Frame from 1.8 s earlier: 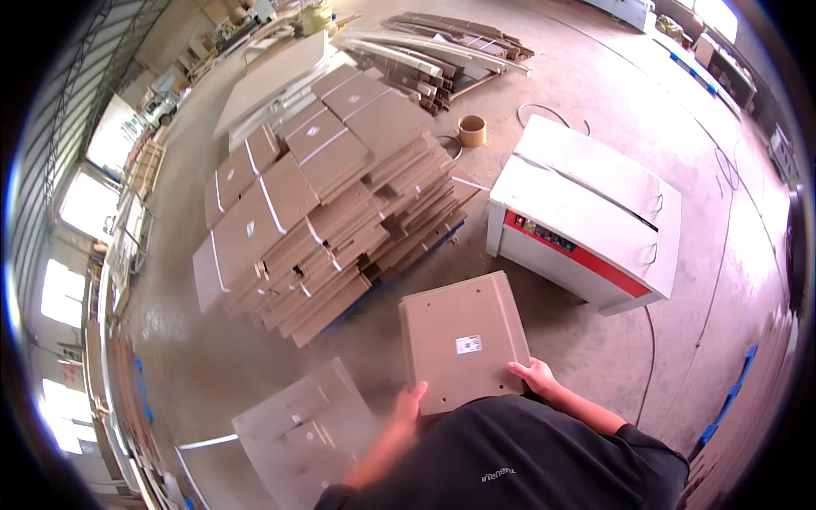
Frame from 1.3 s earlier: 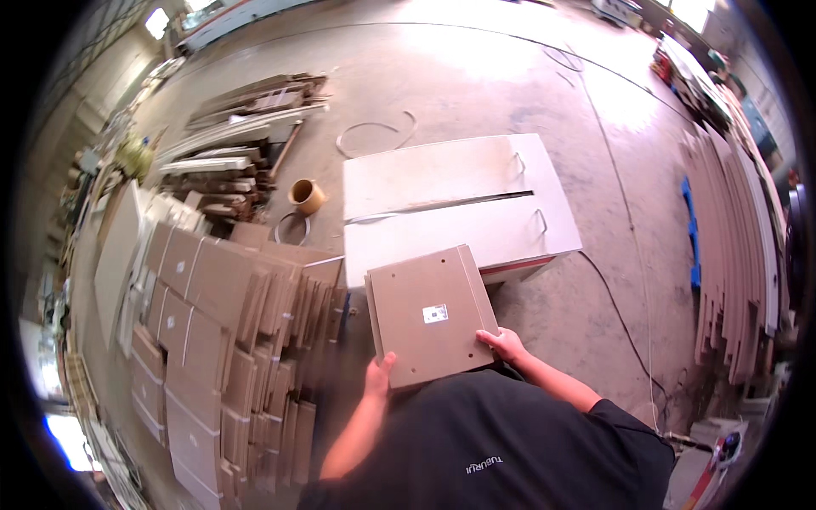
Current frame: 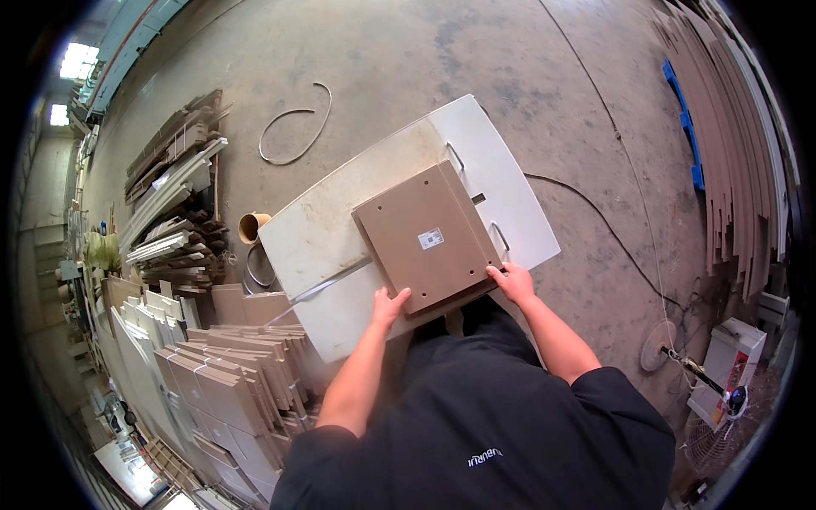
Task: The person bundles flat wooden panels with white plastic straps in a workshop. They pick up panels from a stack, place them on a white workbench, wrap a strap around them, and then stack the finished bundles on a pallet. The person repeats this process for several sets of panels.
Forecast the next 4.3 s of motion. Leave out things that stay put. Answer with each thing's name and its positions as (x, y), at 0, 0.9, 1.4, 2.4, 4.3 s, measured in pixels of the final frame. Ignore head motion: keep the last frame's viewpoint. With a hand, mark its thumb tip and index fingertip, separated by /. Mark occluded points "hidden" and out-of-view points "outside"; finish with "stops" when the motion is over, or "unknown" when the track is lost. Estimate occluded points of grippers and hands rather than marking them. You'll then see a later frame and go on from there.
stack of small brown square panels: (426, 238) (435, 221) stops
white plastic strap: (319, 288) (326, 293) (235, 244) (384, 242) (433, 219)
left hand: (410, 289)/(398, 289) (294, 298)/(304, 307) (261, 297)/(263, 287) (227, 316)/(216, 304) (410, 338)/(407, 328)
right hand: (491, 268)/(501, 271) (512, 300)/(516, 296) (407, 291)/(398, 273) (537, 175)/(536, 171) (495, 241)/(509, 233)

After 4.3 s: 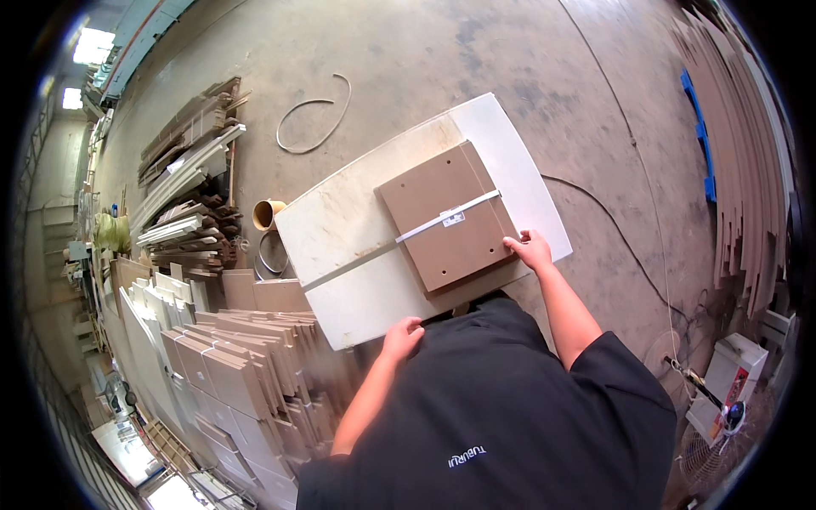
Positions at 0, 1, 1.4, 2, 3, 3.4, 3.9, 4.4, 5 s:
stack of small brown square panels: (447, 218) (451, 218) (454, 222) (398, 253) (437, 225) stops
white plastic strap: (449, 214) (449, 214) (449, 214) (398, 251) (432, 221) stops
white plastic strap: hidden hidden hidden (304, 288) (328, 279) (318, 284) (384, 258) (422, 244) (414, 256)
left hand: (420, 330)/(418, 321) (409, 336)/(410, 331) (438, 317)/(442, 317) (366, 291)/(359, 283) (311, 297)/(311, 305) (284, 290)/(282, 290) (318, 290)/(322, 279) (269, 301)/(261, 292) (297, 300)/(287, 290)
right hand: (508, 240)/(523, 234) (516, 230)/(515, 235) (512, 235)/(516, 240) (433, 293)/(441, 297) (474, 294)/(476, 301) (443, 289)/(448, 287) (422, 247)/(412, 240) (560, 186)/(559, 180) (503, 196)/(505, 191)

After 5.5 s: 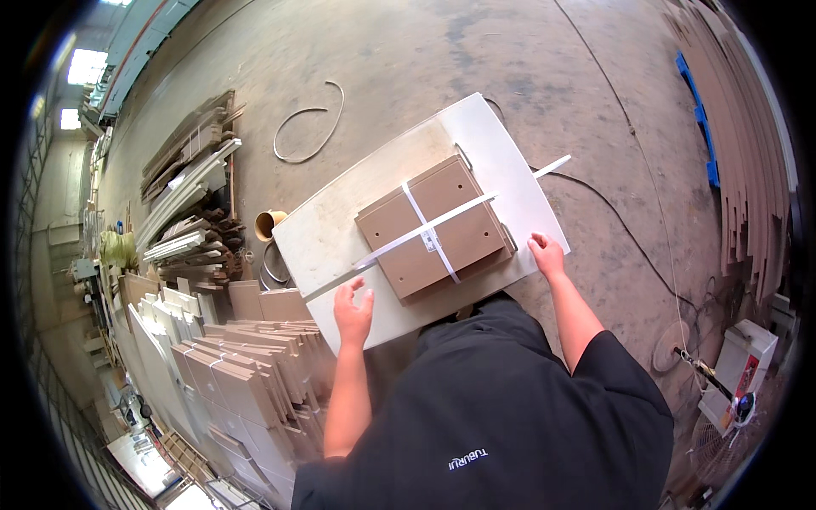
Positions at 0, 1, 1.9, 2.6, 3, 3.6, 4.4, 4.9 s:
stack of small brown square panels: (432, 229) (432, 229) (435, 225) (406, 281) (393, 316) (310, 379) (242, 386) (221, 420)
white plastic strap: (428, 231) (428, 231) (433, 229) (394, 291) (382, 327) (309, 398) (235, 391) (212, 430)
white plastic strap: (426, 227) (426, 227) (423, 231) (380, 289) (372, 329) (306, 401) (235, 395) (211, 432)
white plastic strap: hidden hidden hidden hidden (396, 206) (396, 206) (396, 206) (213, 404)
left hand: (370, 293)/(361, 280) (502, 317)/(507, 296) (402, 324)/(402, 322) (377, 295)/(379, 297) (365, 353)/(382, 351) (331, 424)/(332, 414) (261, 447)/(258, 447) (259, 433)/(243, 436)
right hand: (530, 241)/(534, 234) (539, 268)/(542, 263) (512, 221)/(514, 228) (501, 269)/(521, 274) (444, 259)/(444, 261) (314, 331)/(322, 330) (223, 375)/(219, 356) (225, 347)/(234, 343)

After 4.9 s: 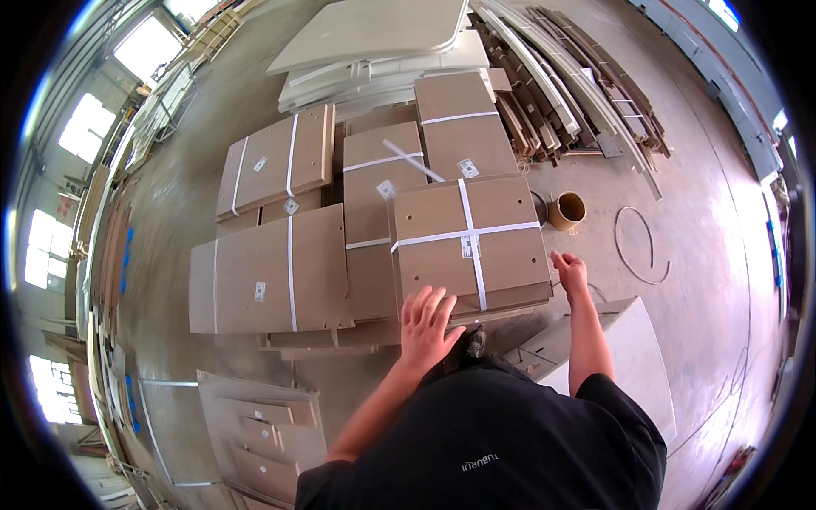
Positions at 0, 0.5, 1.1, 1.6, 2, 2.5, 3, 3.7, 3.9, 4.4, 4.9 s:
stack of small brown square panels: (468, 242) (473, 243) (475, 241) (470, 242) (469, 239) (473, 241) (468, 240) (470, 260) stops
white plastic strap: (473, 240) (475, 242) (471, 241) (485, 234) (489, 234) (495, 238) (497, 237) (488, 256) stops
white plastic strap: (464, 233) (468, 234) (465, 234) (471, 229) (474, 232) (480, 236) (479, 233) (474, 256) stops
white plastic strap: (414, 162) (746, 293) (561, 211) hidden hidden hidden (567, 310) stops
strapped bundle of long narrow brown panels: (381, 204) (381, 204) (381, 204) (381, 204) (381, 204) (381, 204) (385, 206) (384, 236) stops
left hand: (459, 327)/(449, 297) (460, 314)/(448, 276) (451, 314)/(441, 280) (360, 312)/(337, 298) (384, 322)/(372, 288) (384, 320)/(375, 292) (382, 312)/(394, 316) (386, 342)/(398, 339) (383, 341)/(397, 338) (386, 346)/(398, 347) (384, 349)/(396, 349)
right hand: (559, 251)/(557, 261) (739, 302)/(731, 297) (577, 217)/(590, 213) (536, 255)/(545, 243) (539, 255)/(539, 260) (542, 256)/(544, 259) (541, 255)/(541, 261) (544, 256)/(543, 261) (543, 255)/(543, 259) (545, 257)/(546, 259) (549, 249)/(550, 249)

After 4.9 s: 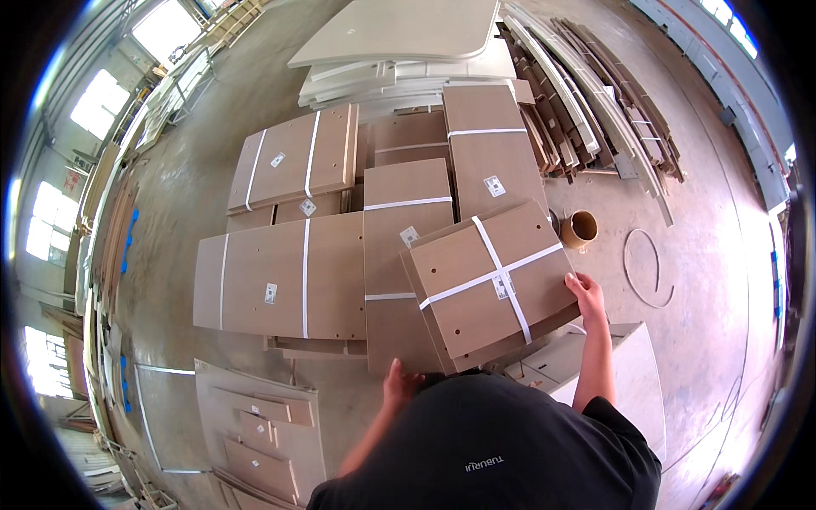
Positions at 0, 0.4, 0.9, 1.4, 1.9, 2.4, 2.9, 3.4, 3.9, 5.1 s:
stack of small brown square panels: (495, 280) (497, 271) (492, 266) (493, 262) (466, 279) (466, 279) (466, 279) hidden hidden hidden
white plastic strap: (504, 277) (510, 265) (494, 261) (489, 249) (517, 225) hidden hidden hidden hidden hidden
white plastic strap: (492, 274) (498, 265) (484, 256) (481, 242) (489, 207) hidden hidden hidden hidden hidden
strapped bundle of long narrow brown panels: (402, 251) (405, 239) (406, 219) (406, 219) (406, 219) hidden hidden hidden hidden hidden
short wide brown panel: outside outside outside outside outside outside outside outside outside (252, 442)
left hand: (396, 360)/(408, 361) (397, 345)/(409, 342) (440, 352)/(411, 326) (445, 328)/(424, 287) (436, 431)/(426, 417) (409, 507)/(409, 507) outside/(404, 508) outside outside (271, 473)/(274, 469)
right hand: (570, 276)/(569, 276) (575, 263)/(573, 267) (552, 304)/(571, 290) (542, 330)/(565, 289) (552, 323)/(554, 318) (414, 444)/(410, 427) (347, 470)/(355, 457) (318, 475)/(322, 465) (302, 492)/(307, 486) (278, 446)/(283, 444)

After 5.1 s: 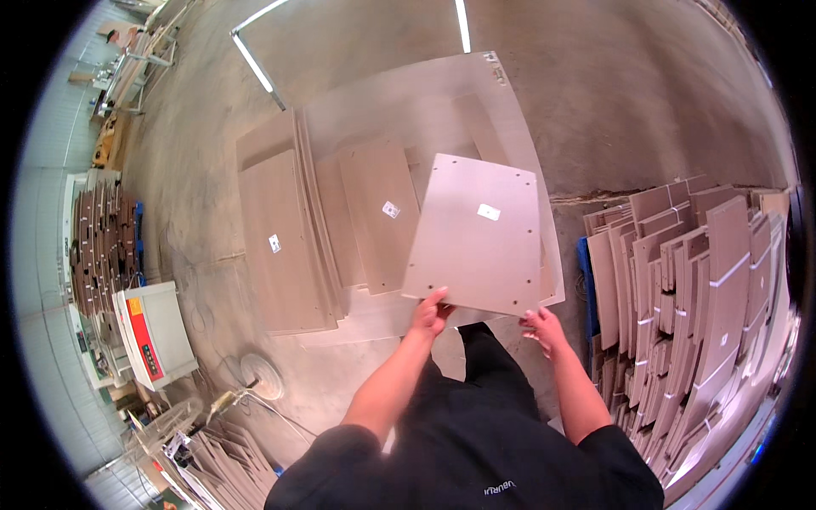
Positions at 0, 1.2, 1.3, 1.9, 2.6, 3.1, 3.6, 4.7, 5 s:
short wide brown panel: (477, 232) (500, 216) stops
narrow brown rectangular panel: (383, 217) (378, 214) (376, 216) (344, 247) (276, 240) stops
long brown rectangular panel: (283, 242) (283, 242) (283, 242) (283, 242) (293, 243) (333, 247) (379, 241) hidden hidden
long brown rectangular panel: hidden hidden hidden hidden hidden (216, 252) (216, 252) (213, 283) (208, 293)
left hand: (443, 290)/(447, 286) (383, 367)/(386, 365) (383, 364)/(386, 363) (381, 330)/(385, 333) (282, 315)/(267, 316) (347, 337)/(343, 336) (361, 336)/(359, 327) (338, 366)/(348, 361) (318, 350)/(330, 350)
right hand: (528, 312)/(526, 312) (434, 267)/(445, 277) (435, 270)/(445, 280) (438, 312)/(453, 306) (347, 293)/(359, 287) (387, 270)/(401, 282) (434, 273)/(447, 279) (399, 287)/(410, 299) (392, 299)/(404, 311)

